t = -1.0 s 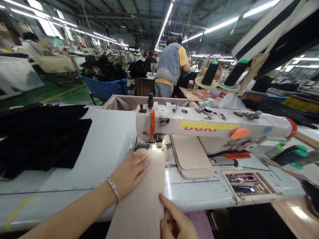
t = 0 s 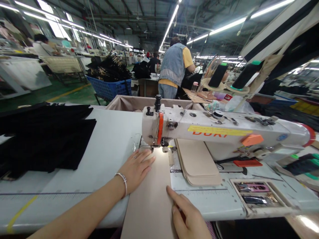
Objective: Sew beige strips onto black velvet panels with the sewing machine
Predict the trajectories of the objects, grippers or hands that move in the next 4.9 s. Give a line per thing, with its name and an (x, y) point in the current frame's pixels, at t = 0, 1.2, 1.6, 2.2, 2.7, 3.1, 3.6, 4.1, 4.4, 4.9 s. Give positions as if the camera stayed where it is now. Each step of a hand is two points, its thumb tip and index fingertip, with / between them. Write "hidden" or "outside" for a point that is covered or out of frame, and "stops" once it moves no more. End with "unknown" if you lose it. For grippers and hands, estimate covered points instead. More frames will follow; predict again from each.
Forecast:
beige rounded panel: (151, 198) (150, 195) (150, 197) (152, 198) (162, 197) (161, 198) (160, 199) (163, 192) (164, 199) (163, 195)
black velvet zipper panel: (45, 116) (34, 115) (89, 183) (82, 175) (127, 202) (127, 199) (126, 199) (126, 191) (125, 196) (126, 189)
left hand: (150, 167)/(157, 159) (33, 112)/(39, 108) (115, 162)/(122, 163) (106, 130)/(108, 133) (148, 153)/(147, 154) (148, 153)/(149, 153) (148, 163)/(153, 157) outside/(152, 231) outside (142, 220)/(159, 199)
right hand: (176, 208)/(167, 188) (158, 174)/(154, 163) (155, 168)/(151, 158) (155, 169)/(152, 157) (153, 169)/(153, 154) (152, 170)/(154, 154) (153, 170)/(153, 158) (156, 229)/(153, 207) outside/(152, 237) (161, 237)/(152, 237)

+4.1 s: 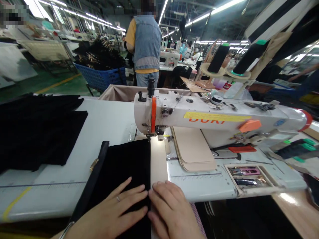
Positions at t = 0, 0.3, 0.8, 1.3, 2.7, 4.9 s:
beige rounded panel: (159, 178) (159, 184) (159, 180) (157, 159) (153, 139) hidden
black velvet zipper panel: (121, 178) (121, 183) (121, 177) (121, 159) (128, 121) hidden
beige rounded panel: (193, 145) (193, 145) (193, 145) (193, 145) (193, 145) (197, 154)
left hand: (128, 238)/(148, 212) (124, 231)/(142, 232) (139, 203)/(154, 184) (137, 195)/(150, 188) (141, 142)/(148, 143) (133, 148)/(137, 140)
right hand: (151, 211)/(148, 192) (155, 231)/(147, 218) (155, 217)/(147, 217) (150, 204)/(145, 191) (151, 154)/(149, 144) (190, 177)/(180, 163)

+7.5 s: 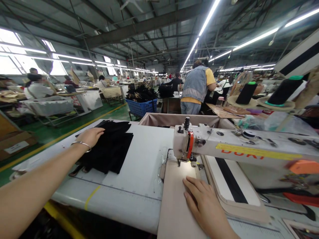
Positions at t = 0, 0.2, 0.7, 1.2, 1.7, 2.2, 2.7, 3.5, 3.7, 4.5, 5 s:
beige rounded panel: (179, 200) (180, 205) (184, 212) (190, 218) (191, 213) (192, 212) (193, 215) (193, 217) (193, 209) (194, 213) (193, 208)
black velvet zipper panel: (107, 129) (111, 129) (142, 213) (160, 209) (163, 201) (164, 200) (164, 201) (166, 200) (165, 193) (163, 198) (164, 194)
left hand: (105, 129)/(106, 129) (117, 140)/(121, 134) (153, 167)/(149, 168) (176, 165)/(175, 167) (176, 165)/(177, 167) (176, 164)/(178, 166) (176, 164)/(177, 165) (176, 180)/(180, 173) outside/(181, 237) outside (176, 212)/(188, 196)
right hand: (189, 194)/(184, 181) (187, 189)/(182, 180) (184, 185)/(180, 173) (185, 185)/(181, 171) (181, 185)/(181, 169) (180, 186)/(180, 169) (180, 187)/(181, 169) (182, 192)/(182, 177) outside/(183, 213) outside outside

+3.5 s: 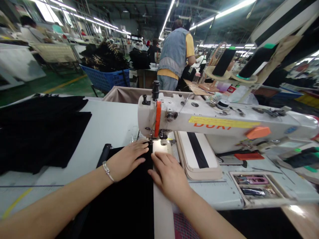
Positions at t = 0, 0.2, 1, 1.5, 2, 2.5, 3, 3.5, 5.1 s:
beige rounded panel: (160, 193) (161, 186) (161, 190) (161, 185) (159, 165) (159, 154) (159, 147) (157, 142) hidden
black velvet zipper panel: (123, 193) (123, 183) (121, 187) (122, 183) (125, 162) (127, 148) (129, 135) (130, 127) hidden
left hand: (144, 161)/(150, 153) outside/(146, 217) outside/(139, 237) (143, 193)/(156, 175) (140, 202)/(152, 195) (138, 185)/(150, 184) (142, 164)/(151, 162) (144, 149)/(152, 149) (139, 147)/(142, 138)
right hand: (150, 172)/(151, 157) (150, 220)/(149, 195) (156, 230)/(148, 219) (154, 221)/(147, 220) (155, 207)/(147, 197) (155, 189)/(149, 179) (153, 176)/(152, 165) (152, 162)/(152, 149) (180, 169)/(181, 151)

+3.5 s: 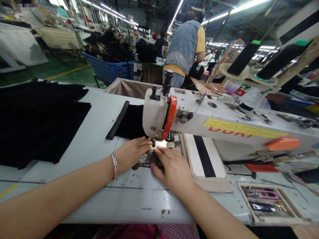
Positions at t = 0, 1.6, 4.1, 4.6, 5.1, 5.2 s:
beige rounded panel with striped face: (204, 157) (205, 158) (147, 197) (147, 195) (149, 193) (151, 191)
left hand: (145, 149)/(154, 149) (140, 146)/(144, 136) (150, 161)/(156, 154) (150, 158)/(157, 153) (151, 160)/(158, 154) (147, 159)/(153, 154)
right hand: (154, 164)/(154, 150) (185, 175)/(187, 156) unknown

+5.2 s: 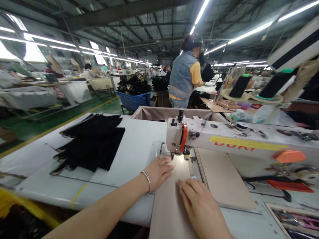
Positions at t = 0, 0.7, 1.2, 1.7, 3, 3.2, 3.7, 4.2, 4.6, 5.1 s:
beige rounded panel with striped face: (173, 200) (171, 194) (171, 192) (171, 195) (182, 208) (182, 206) (182, 207) (182, 210) (185, 201) (185, 204)
black velvet zipper panel: (95, 124) (92, 124) (91, 124) (93, 122) (153, 197) (153, 195) (157, 190) (155, 195) (156, 192) (155, 196)
left hand: (169, 171)/(173, 167) (100, 132)/(101, 131) (100, 130)/(98, 132) (90, 121)/(92, 114) (167, 160)/(166, 161) (167, 159)/(166, 160) (168, 171)/(173, 166) (166, 171)/(172, 166) outside outside
right hand: (184, 193)/(178, 184) (177, 179)/(170, 167) (175, 178)/(170, 168) (176, 178)/(170, 167) (174, 175)/(173, 162) (173, 174)/(173, 160) (173, 175)/(172, 164) (174, 177)/(173, 165) outside/(174, 228) outside

